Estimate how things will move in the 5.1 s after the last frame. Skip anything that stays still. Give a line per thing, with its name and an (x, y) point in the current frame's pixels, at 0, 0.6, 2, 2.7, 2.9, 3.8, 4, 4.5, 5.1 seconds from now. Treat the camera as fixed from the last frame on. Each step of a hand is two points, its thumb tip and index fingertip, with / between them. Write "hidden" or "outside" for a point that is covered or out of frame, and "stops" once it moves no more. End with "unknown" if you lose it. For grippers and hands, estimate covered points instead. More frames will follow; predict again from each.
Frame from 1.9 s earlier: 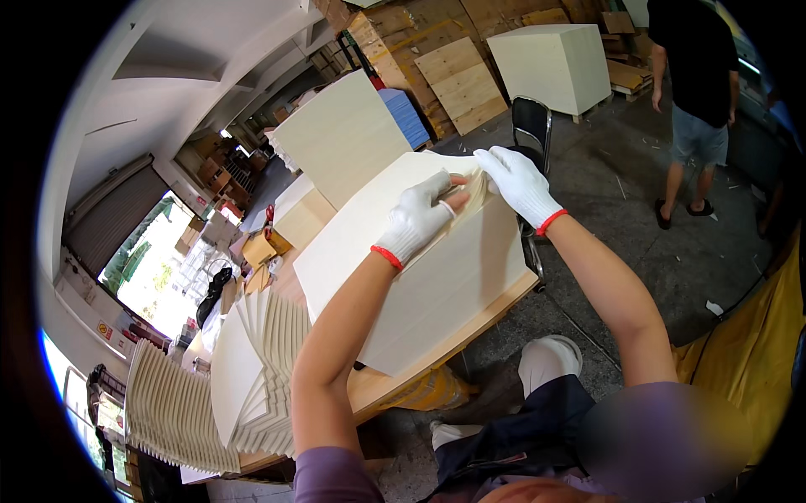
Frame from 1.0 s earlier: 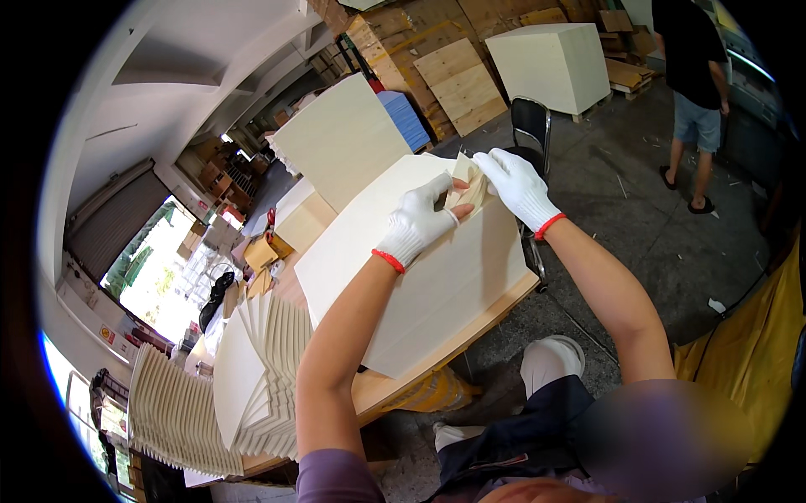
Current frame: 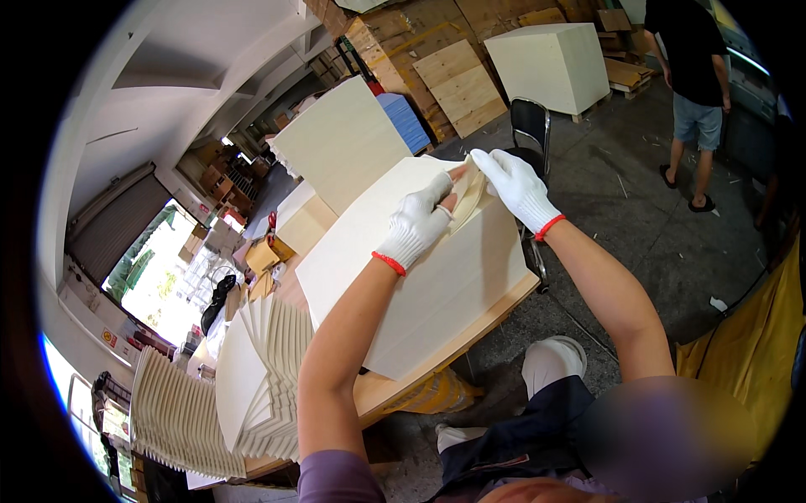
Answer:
right hand: (478, 155)/(493, 180) (485, 153)/(496, 175) (477, 160)/(495, 177) (478, 160)/(494, 178) (478, 160)/(495, 177) (480, 160)/(496, 179) (481, 160)/(495, 179) (482, 167)/(495, 182) (489, 192)/(511, 195)

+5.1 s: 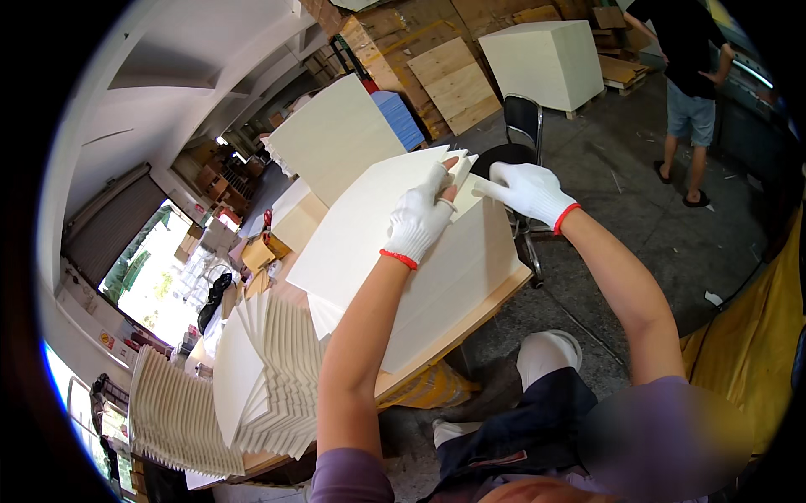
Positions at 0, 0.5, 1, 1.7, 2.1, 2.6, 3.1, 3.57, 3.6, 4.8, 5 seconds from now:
fanned batch of cream paper sheets: (366, 221) (367, 219) (367, 219) (368, 218) (368, 219) (366, 230) (404, 237) (335, 331) (315, 331) (236, 360) (236, 360)
left hand: (452, 188)/(452, 169) (462, 195)/(459, 183) (454, 188)/(455, 176) (454, 191)/(459, 177) (464, 199)/(466, 181) (442, 221)/(428, 182) (360, 325)/(395, 305) (318, 405)/(315, 383) (303, 410)/(299, 389) (278, 441)/(275, 417) (377, 395)/(374, 366)
right hand: (484, 185)/(505, 189) (473, 154)/(484, 173) (475, 157)/(490, 173) (475, 157)/(491, 174) (477, 156)/(492, 174) (434, 178)/(425, 185) (486, 208)/(478, 198) (445, 248)/(435, 235) (414, 251)/(408, 236) (370, 402)/(381, 412) (445, 262)/(445, 277)

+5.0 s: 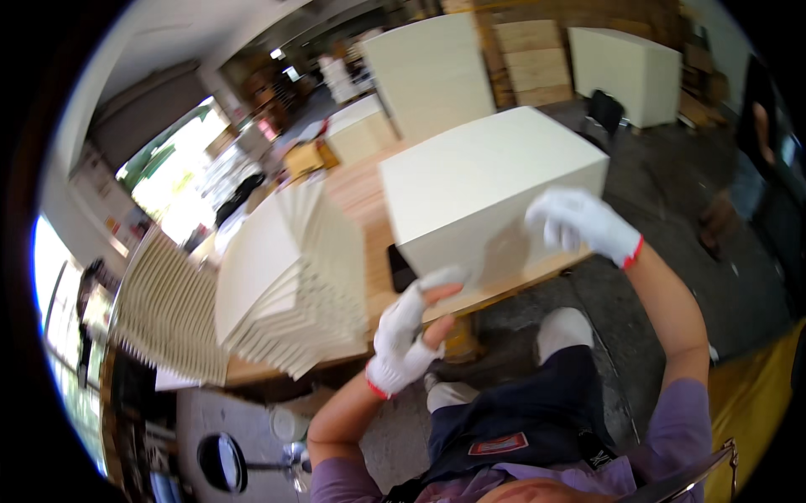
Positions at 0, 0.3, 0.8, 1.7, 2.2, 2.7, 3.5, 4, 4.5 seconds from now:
left hand: (447, 318)/(452, 285) (541, 153)/(543, 143) (541, 157)/(548, 148) (554, 156)/(556, 142) (559, 155)/(560, 142) (557, 156)/(558, 140) (559, 166)/(565, 147) (555, 155)/(558, 139) (561, 162)/(558, 145)
right hand: (543, 204)/(533, 220) (594, 145)/(608, 160) (567, 118)/(580, 143) (588, 122)/(582, 134) (586, 123)/(582, 136) (588, 122)/(584, 137) (595, 124)/(593, 140) (581, 151)/(596, 152) (586, 125)/(584, 145)

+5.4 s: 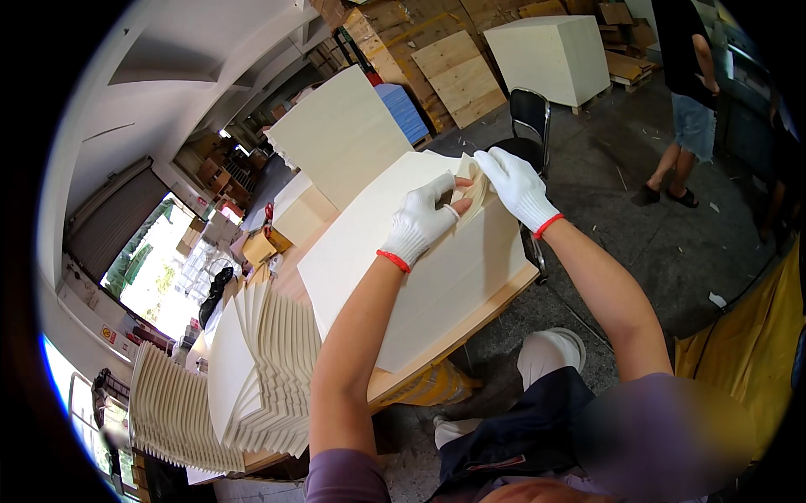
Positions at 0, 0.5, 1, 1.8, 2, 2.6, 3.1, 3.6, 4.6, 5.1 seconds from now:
right hand: (480, 153)/(490, 171) (480, 153)/(491, 171) (480, 155)/(493, 172) (483, 187)/(505, 184) (475, 170)/(483, 170) (482, 155)/(491, 174) (480, 156)/(495, 175) (482, 157)/(495, 175) (482, 157)/(495, 176) (488, 191)/(510, 188)

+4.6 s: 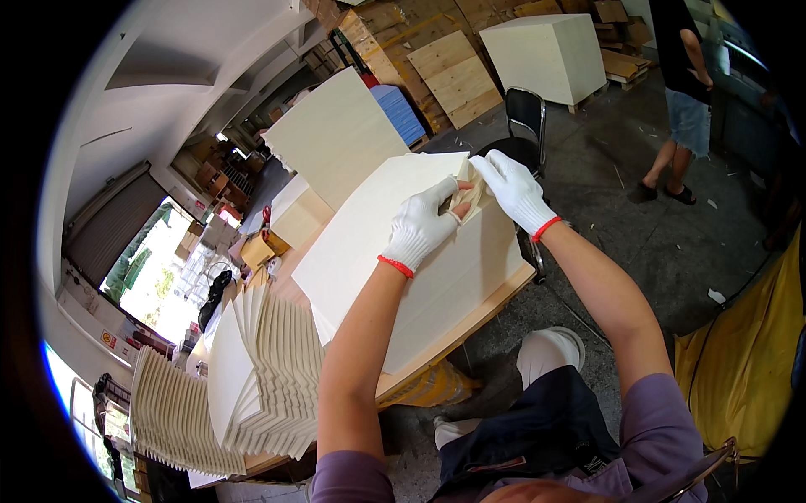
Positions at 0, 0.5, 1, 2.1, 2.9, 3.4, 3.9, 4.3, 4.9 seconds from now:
fanned batch of cream paper sheets: (369, 226) (370, 224) (369, 222) (366, 224) (369, 222) (368, 226) (370, 234) (404, 257) (186, 339)
left hand: (465, 208)/(463, 188) (462, 204)/(460, 188) (463, 203)/(459, 188) (458, 199)/(462, 185) (459, 200)/(461, 189) (461, 214)/(471, 184) (430, 307)/(426, 285) (339, 336)/(382, 313) (204, 406)/(199, 388)
right hand: (477, 157)/(489, 176) (483, 192)/(505, 188) (476, 161)/(486, 178) (475, 164)/(488, 178) (478, 165)/(492, 178) (487, 154)/(499, 163) (418, 212)/(413, 213) (509, 225)/(500, 214) (232, 358)/(240, 350)

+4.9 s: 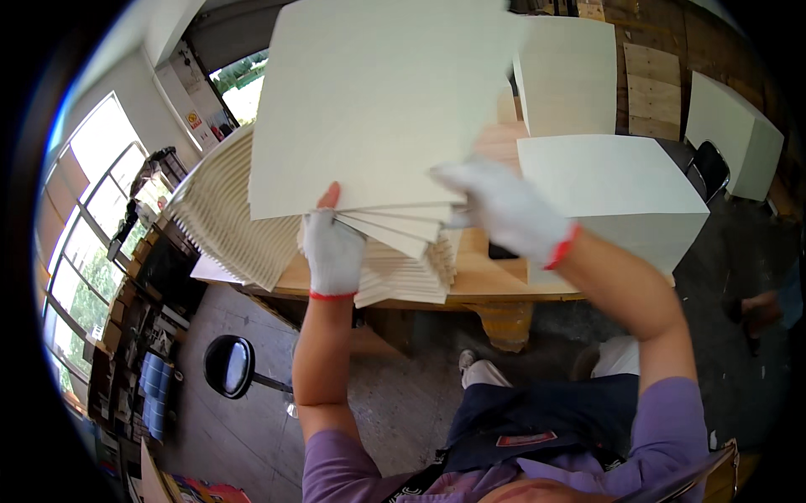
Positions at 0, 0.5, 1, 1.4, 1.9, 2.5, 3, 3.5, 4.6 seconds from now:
fanned batch of cream paper sheets: (378, 113) (366, 169) (375, 167) stops
thick block of stacked cream paper: (604, 211) (604, 211) (604, 211) (599, 218) (640, 223) stops
left hand: (333, 191)/(336, 171) (338, 198)/(344, 192) (432, 302)/(418, 272) (520, 259)/(507, 255) (553, 283)/(537, 247) (656, 196)/(658, 190) (664, 203)/(667, 187) (668, 200)/(673, 187) (672, 195)/(674, 187)
right hand: (454, 157)/(444, 160) (408, 166)/(406, 178) (615, 293)/(605, 289) (694, 232)/(678, 231) (708, 231)/(689, 232) (690, 184)/(696, 200) (700, 181)/(690, 202) stops

